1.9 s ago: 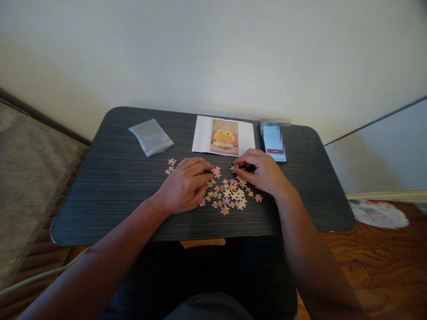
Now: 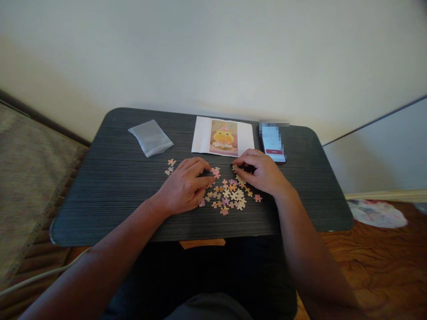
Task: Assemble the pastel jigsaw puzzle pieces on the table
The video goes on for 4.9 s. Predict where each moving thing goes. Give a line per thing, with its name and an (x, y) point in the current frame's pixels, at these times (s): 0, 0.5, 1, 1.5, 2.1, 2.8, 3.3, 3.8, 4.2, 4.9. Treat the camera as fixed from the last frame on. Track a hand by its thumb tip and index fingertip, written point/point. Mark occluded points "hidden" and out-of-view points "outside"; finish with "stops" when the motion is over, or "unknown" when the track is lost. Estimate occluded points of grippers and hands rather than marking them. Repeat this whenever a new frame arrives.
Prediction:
right hand: (237, 171)/(232, 167) (237, 170)/(232, 167) (234, 169)/(230, 165) (221, 176)/(218, 171) (219, 176)/(218, 171) (218, 176)/(222, 171) (218, 177)/(223, 172) (218, 177)/(222, 171) (219, 175)/(223, 171) (247, 164)/(248, 164)

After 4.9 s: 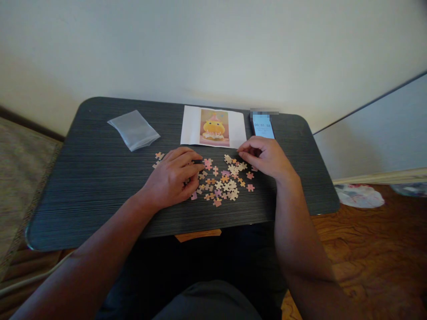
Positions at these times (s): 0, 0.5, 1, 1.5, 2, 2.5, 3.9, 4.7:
left hand: (198, 175)/(207, 170) (190, 164)/(194, 165) (190, 163)/(193, 165) (189, 164)/(195, 164) (188, 164)/(194, 165) (182, 157)/(185, 158) (170, 156)/(178, 153) (166, 154)/(174, 151)
right hand: (239, 154)/(240, 155) (234, 175)/(233, 172) (239, 165)/(236, 163) (237, 176)/(236, 171) (240, 170)/(238, 169) (239, 168)/(239, 168) (239, 165)/(239, 165) (238, 164)/(240, 165)

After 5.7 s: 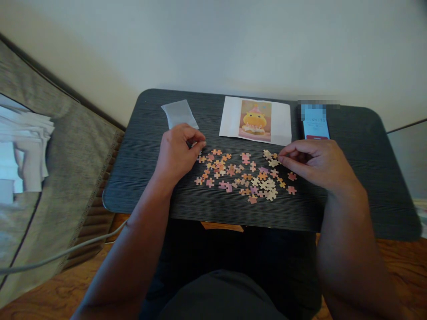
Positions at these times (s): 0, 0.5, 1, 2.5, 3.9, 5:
orange jigsaw piece: hidden hidden hidden (221, 163) (243, 158) (195, 157)
left hand: (203, 145)/(206, 143) (197, 161)/(202, 154) (194, 157)/(203, 152) (215, 164)/(219, 168) (246, 162)/(241, 157) (193, 160)/(195, 155)
right hand: (279, 160)/(280, 162) (279, 159)/(279, 161) (278, 160)/(278, 161) (277, 161)/(279, 161) (242, 158)/(238, 156) (302, 179)/(294, 173)

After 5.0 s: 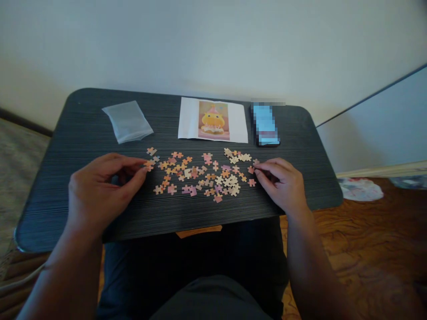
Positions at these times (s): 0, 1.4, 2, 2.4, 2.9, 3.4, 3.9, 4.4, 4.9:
orange jigsaw piece: (149, 164) (152, 174) (152, 175) (152, 174) hidden hidden hidden hidden hidden
cream jigsaw piece: (228, 152) (227, 154) (220, 157) stops
left hand: (147, 169)/(149, 162) (149, 177)/(151, 173) (149, 177)/(151, 175) (147, 175)/(152, 172) (155, 164)/(159, 158) stops
right hand: (259, 172)/(253, 168) (230, 158)/(229, 158) (225, 164)/(218, 156) (230, 155)/(226, 154) (232, 161)/(229, 162) (242, 166)/(237, 160) (240, 165)/(238, 164) (251, 174)/(244, 169) (252, 172)/(247, 165)

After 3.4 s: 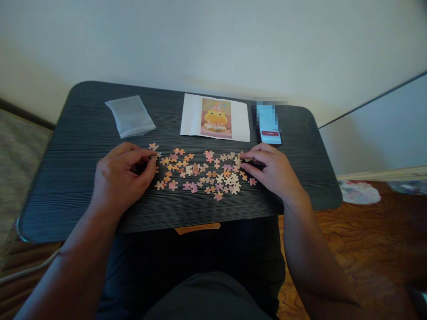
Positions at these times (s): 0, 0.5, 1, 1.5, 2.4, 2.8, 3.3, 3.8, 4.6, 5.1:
right hand: (244, 165)/(239, 159) (241, 163)/(239, 163) (252, 173)/(246, 168) (253, 171)/(248, 164) (233, 185)/(230, 178) (244, 175)/(241, 178) (250, 180)/(246, 181) (240, 182)/(241, 184) (241, 180)/(235, 180) (242, 187)/(240, 183)

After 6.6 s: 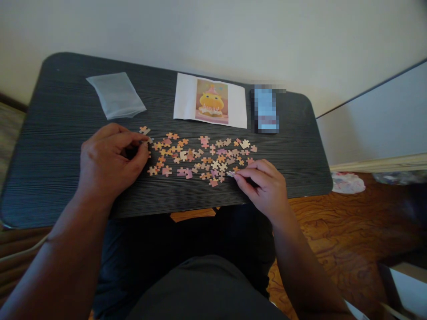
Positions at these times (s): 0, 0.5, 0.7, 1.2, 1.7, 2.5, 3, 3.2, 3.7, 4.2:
left hand: (149, 144)/(149, 138) (149, 144)/(149, 138) (149, 144)/(149, 138) (148, 145)/(150, 139) (156, 139)/(160, 136) (166, 111)/(167, 116) (169, 120)/(170, 124) (170, 123)/(171, 126) (171, 130)/(172, 132) (190, 164)/(181, 153)
right hand: (237, 176)/(235, 178) (239, 174)/(238, 177) (232, 170)/(229, 167) (227, 168)/(227, 165) (230, 167)/(231, 169) (212, 171)/(218, 164) (211, 170)/(217, 164) (215, 168)/(220, 166) (216, 168)/(215, 169) (208, 132)/(206, 136)

